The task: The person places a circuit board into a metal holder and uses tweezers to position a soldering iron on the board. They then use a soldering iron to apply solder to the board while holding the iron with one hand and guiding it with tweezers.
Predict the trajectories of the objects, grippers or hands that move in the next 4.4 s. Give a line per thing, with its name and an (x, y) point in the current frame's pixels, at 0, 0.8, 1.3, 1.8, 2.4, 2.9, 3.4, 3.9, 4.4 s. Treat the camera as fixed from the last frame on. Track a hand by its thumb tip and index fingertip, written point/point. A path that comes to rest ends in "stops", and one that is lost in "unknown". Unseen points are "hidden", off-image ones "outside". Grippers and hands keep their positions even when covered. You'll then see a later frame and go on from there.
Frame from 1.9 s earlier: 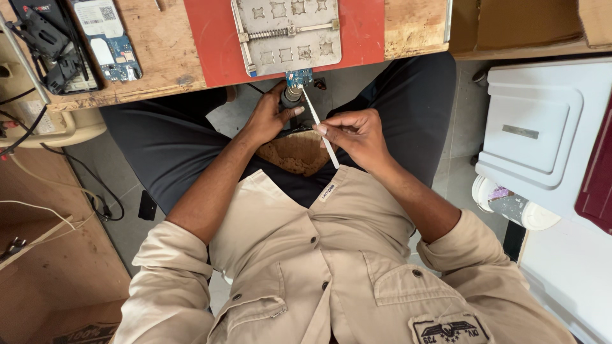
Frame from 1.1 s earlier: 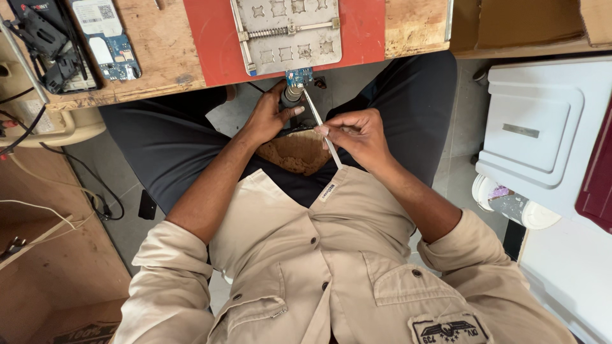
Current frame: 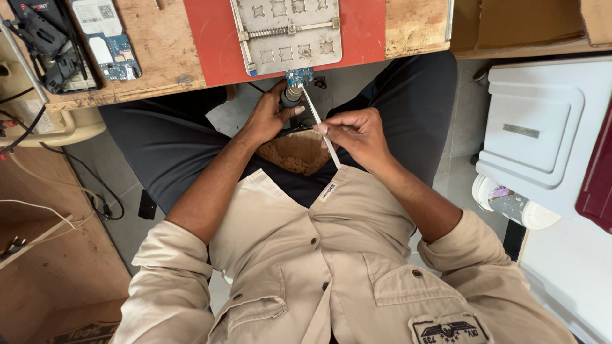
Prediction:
metal tweezers: (321, 127) (322, 127) (322, 127) (322, 127) (322, 127) (322, 127) (324, 126) (392, 60) (390, 62)
right hand: (323, 127)/(318, 126) (323, 126)/(319, 126) (323, 126)/(319, 124) (323, 126)/(319, 125) (323, 126)/(319, 127) (324, 127)/(319, 127) (327, 125)/(323, 125) (400, 76)/(403, 70) (398, 74)/(400, 65)

